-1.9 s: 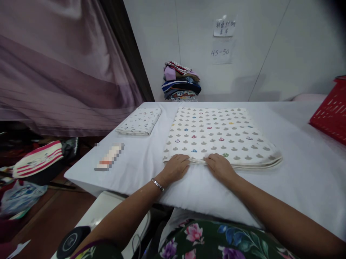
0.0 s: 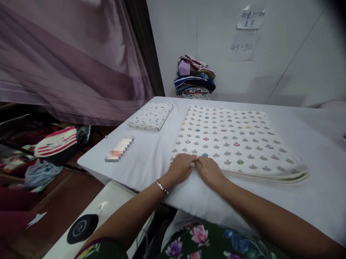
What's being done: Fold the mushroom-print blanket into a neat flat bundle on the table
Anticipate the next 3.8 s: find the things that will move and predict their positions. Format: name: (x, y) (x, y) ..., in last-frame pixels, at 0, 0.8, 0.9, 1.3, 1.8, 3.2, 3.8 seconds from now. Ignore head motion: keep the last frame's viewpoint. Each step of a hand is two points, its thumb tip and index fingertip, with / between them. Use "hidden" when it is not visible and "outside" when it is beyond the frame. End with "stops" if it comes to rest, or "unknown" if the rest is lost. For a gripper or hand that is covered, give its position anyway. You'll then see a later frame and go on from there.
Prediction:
left hand: (189, 167)/(196, 158) (173, 162)/(171, 160) (173, 162)/(171, 160) (171, 163)/(174, 160) (171, 164)/(176, 160) (169, 167)/(171, 165) (176, 153)/(172, 148)

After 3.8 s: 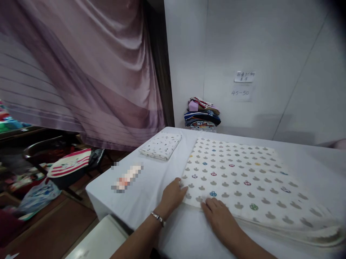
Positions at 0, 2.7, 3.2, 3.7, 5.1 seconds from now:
white mushroom-print blanket: (241, 176) (228, 165) (232, 168) stops
left hand: (185, 187)/(180, 181) (219, 185)/(224, 177) (256, 210)/(257, 199) outside/(307, 237) (294, 179)/(300, 184)
right hand: (207, 209)/(202, 205) (202, 211)/(203, 205) (276, 242)/(269, 224) (323, 251)/(307, 229) (314, 190)/(308, 188)

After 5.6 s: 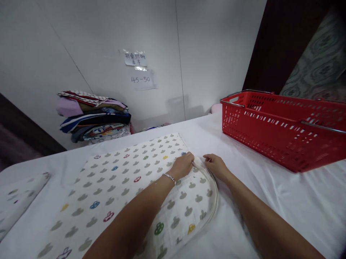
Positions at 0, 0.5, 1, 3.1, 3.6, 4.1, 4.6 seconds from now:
white mushroom-print blanket: (138, 188) (138, 188) (135, 198) (88, 194) (118, 146) (137, 194) (143, 205)
left hand: (190, 163)/(193, 163) (197, 177)/(192, 177) (208, 226)/(208, 210) outside outside/(12, 178) outside outside
right hand: (206, 163)/(202, 158) (201, 167)/(201, 165) (205, 172)/(202, 160) (186, 86)/(185, 87) (204, 113)/(205, 107) (225, 201)/(221, 194) unknown

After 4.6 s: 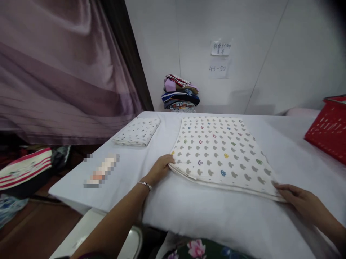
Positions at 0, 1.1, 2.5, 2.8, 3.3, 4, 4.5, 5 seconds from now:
left hand: (169, 164)/(175, 163) (207, 180)/(206, 181) (207, 177)/(208, 178) (207, 176)/(208, 177) (206, 183)/(207, 186) (204, 182)/(206, 185) (207, 182)/(208, 184) (205, 180)/(213, 177)

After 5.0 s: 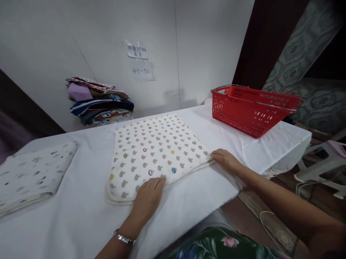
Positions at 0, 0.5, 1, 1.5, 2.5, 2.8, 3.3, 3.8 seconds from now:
left hand: (158, 187)/(165, 179) (169, 182)/(170, 181) (169, 176)/(171, 176) (167, 179)/(170, 182) (191, 167)/(191, 169) (194, 168)/(195, 170) (193, 170)/(195, 170) (190, 169)/(196, 167)
right hand: (213, 159)/(209, 158) (210, 158)/(207, 160) (205, 158)/(203, 159) (206, 159)/(207, 163) (206, 160)/(203, 162) (212, 161)/(205, 161) (217, 162)/(211, 160) (218, 158)/(214, 153)

